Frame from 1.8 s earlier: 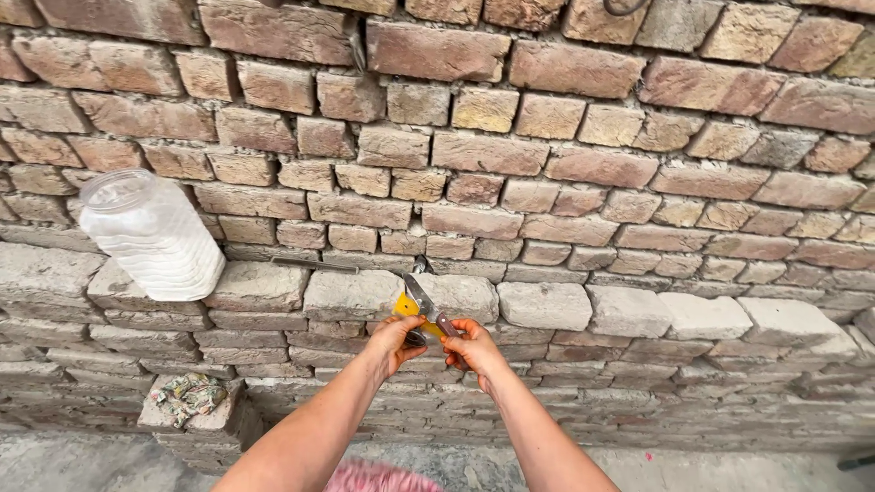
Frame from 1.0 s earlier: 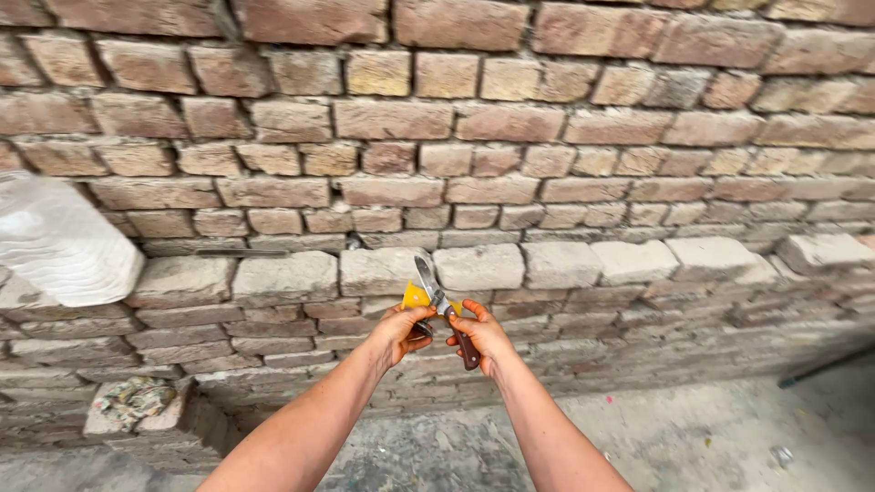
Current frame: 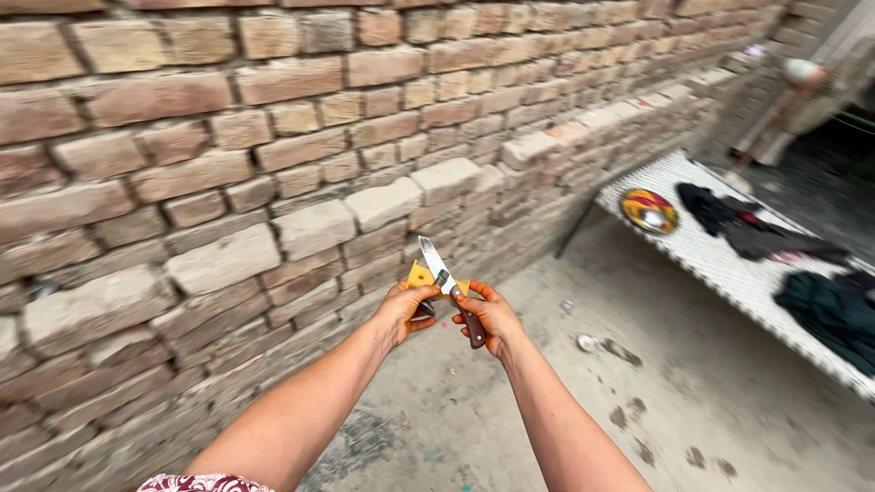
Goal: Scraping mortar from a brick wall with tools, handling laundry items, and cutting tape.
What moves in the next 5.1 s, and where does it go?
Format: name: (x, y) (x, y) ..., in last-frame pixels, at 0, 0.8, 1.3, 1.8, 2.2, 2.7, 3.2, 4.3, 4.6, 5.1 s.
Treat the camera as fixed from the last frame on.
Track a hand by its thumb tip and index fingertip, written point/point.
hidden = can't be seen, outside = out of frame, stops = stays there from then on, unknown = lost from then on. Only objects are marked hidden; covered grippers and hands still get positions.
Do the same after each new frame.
knife with brown handle: (453, 291) (628, 332) (798, 441) outside outside outside outside outside outside outside
yellow tool with metal parts: (425, 280) (604, 310) (769, 403) outside outside outside outside outside outside outside
left hand: (435, 288)/(426, 284) (612, 322)/(602, 318) (783, 423)/(771, 418) outside outside outside outside outside outside outside
right hand: (459, 295)/(468, 283) (636, 339)/(643, 335) (819, 455)/(819, 450) outside outside outside outside outside outside outside

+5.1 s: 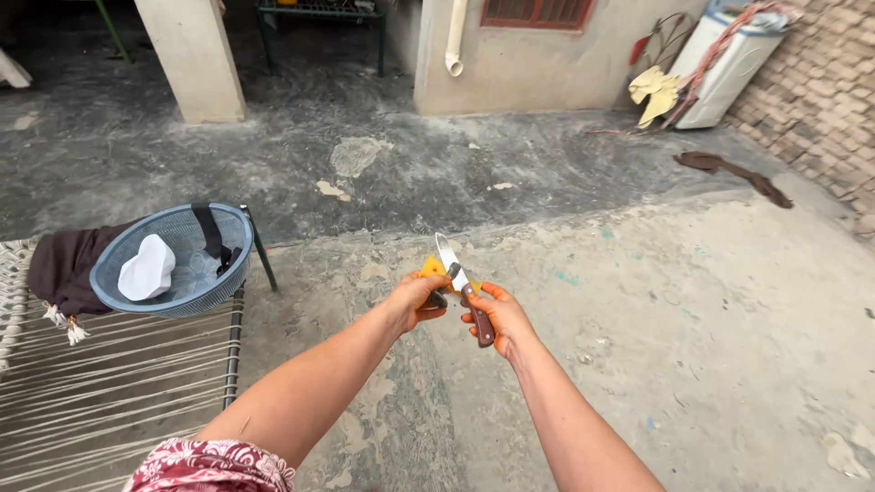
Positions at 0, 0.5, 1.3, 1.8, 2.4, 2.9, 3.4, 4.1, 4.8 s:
knife with brown handle: (465, 288) (455, 189) (436, 92) (410, 66) (367, 30) (355, 11) outside outside outside
yellow tool with metal parts: (436, 272) (434, 178) (420, 83) (396, 59) (354, 23) (342, 2) outside outside outside
left hand: (447, 279)/(440, 279) (441, 182)/(435, 186) (425, 83)/(419, 88) (400, 57)/(393, 63) (358, 25)/(354, 28) (346, 2)/(343, 6) outside outside outside
right hand: (472, 295)/(477, 284) (459, 190)/(468, 189) (438, 95)/(435, 95) (412, 67)/(411, 68) (370, 30)/(369, 30) (359, 9)/(357, 9) outside outside outside

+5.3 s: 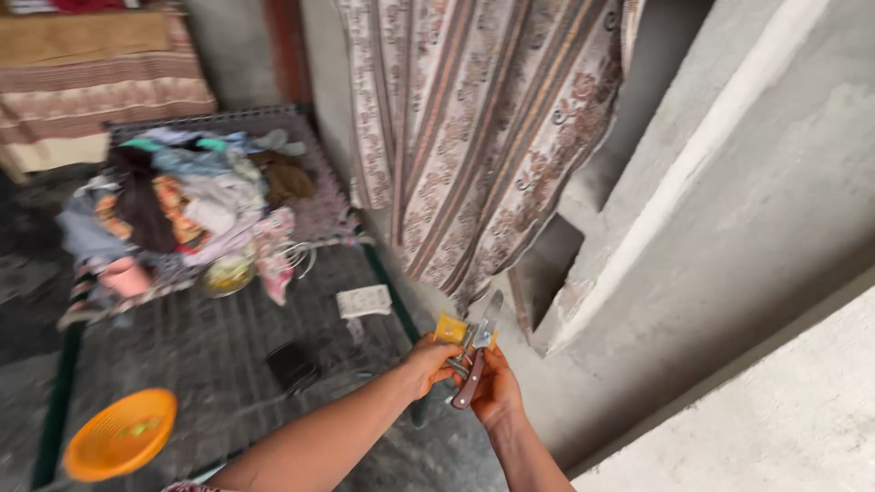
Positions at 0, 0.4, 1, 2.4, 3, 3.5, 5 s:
knife with brown handle: (479, 351) (461, 297) (516, 285) (580, 226) (494, 161) (494, 161) hidden
yellow tool with metal parts: (454, 331) (466, 311) (521, 348) (597, 326) (597, 326) (597, 326) hidden
left hand: (459, 348)/(457, 340) (467, 326)/(469, 320) (519, 359)/(519, 351) (558, 356)/(576, 341) (535, 296)/(554, 285) (537, 300)/(561, 286) outside
right hand: (487, 349)/(483, 336) (492, 327)/(489, 322) (543, 366)/(539, 359) (584, 367)/(594, 346) (550, 334)/(570, 328) (559, 338)/(584, 335) outside

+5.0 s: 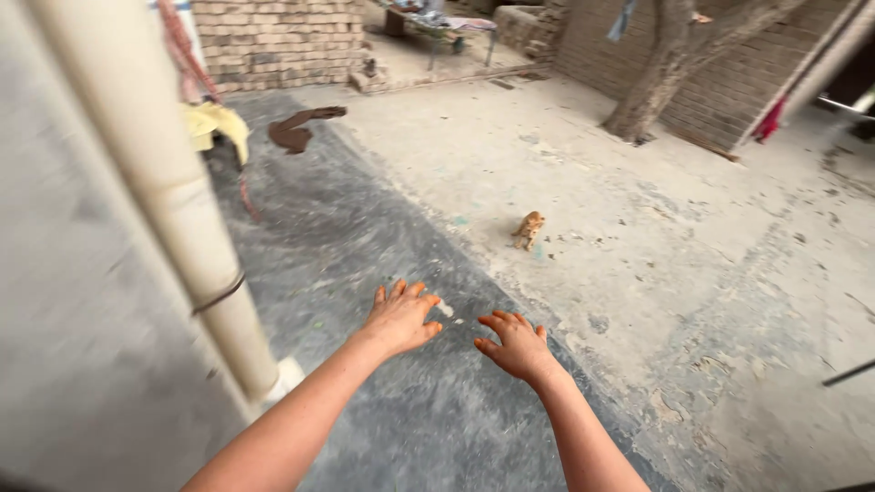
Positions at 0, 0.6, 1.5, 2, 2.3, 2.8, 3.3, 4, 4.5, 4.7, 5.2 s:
left hand: (437, 329)/(434, 298) (447, 313)/(460, 293) (566, 248)/(578, 238) (623, 228)/(639, 222) (661, 225)/(678, 223) (739, 228)/(756, 227) (788, 212)/(808, 211) (871, 185)/outside outside outside outside
right hand: (478, 343)/(482, 319) (468, 324)/(485, 309) (589, 256)/(608, 250) (651, 243)/(674, 239) (688, 243)/(710, 241) (765, 241)/(788, 242) (813, 226)/(839, 227) outside outside outside outside

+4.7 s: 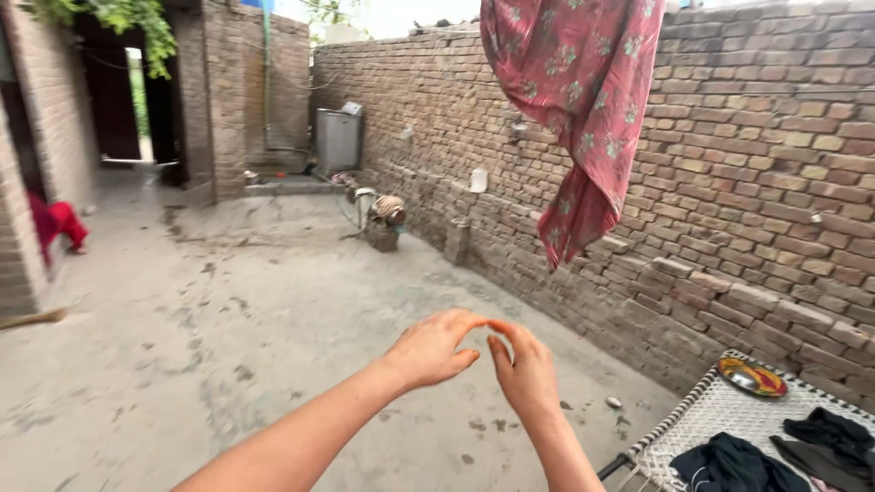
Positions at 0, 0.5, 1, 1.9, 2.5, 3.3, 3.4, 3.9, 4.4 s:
red floral garment: (581, 93) (581, 93) (559, 43) (597, 61) (611, 97) (605, 105) (606, 105) (590, 95) (632, 114)
left hand: (474, 355)/(482, 320) (538, 174)/(544, 152) (539, 118)/(542, 92) (552, 83)/(560, 77) (613, 150)/(605, 149) (611, 237)/(628, 220) (605, 242)/(619, 232) (532, 75)/(489, 80) (590, 91)/(583, 68)
right hand: (492, 338)/(495, 322) (547, 167)/(553, 152) (547, 118)/(551, 81) (602, 104)/(602, 104) (599, 78)/(625, 60) (547, 205)/(567, 134) (584, 179)/(584, 123) (589, 141)/(614, 89) (606, 113)/(614, 99)

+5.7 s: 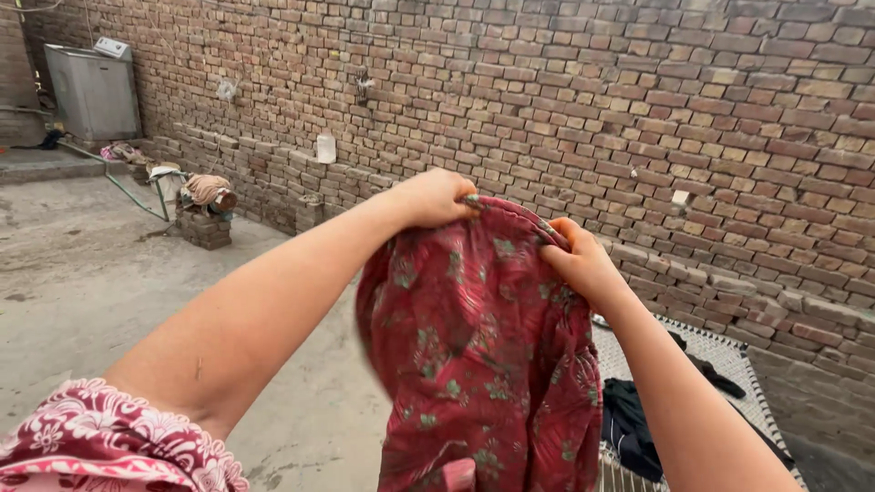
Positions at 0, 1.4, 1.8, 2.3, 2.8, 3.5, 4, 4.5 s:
red floral garment: (481, 348) (517, 340) (517, 324) (538, 293) (574, 282) (646, 296) (621, 277) (647, 263)
left hand: (477, 222)/(472, 211) (538, 268)/(534, 239) (535, 260)/(539, 249) (588, 241)/(590, 228) (594, 229)/(602, 224) (637, 268)/(653, 275) (701, 221)/(708, 230) (717, 192)/(722, 198)
right hand: (547, 248)/(540, 235) (543, 252)/(537, 239) (545, 252)/(542, 243) (560, 273)/(576, 267) (610, 269)/(616, 267) (698, 262)/(704, 266) (746, 349)/(772, 353) (678, 330)/(660, 347)

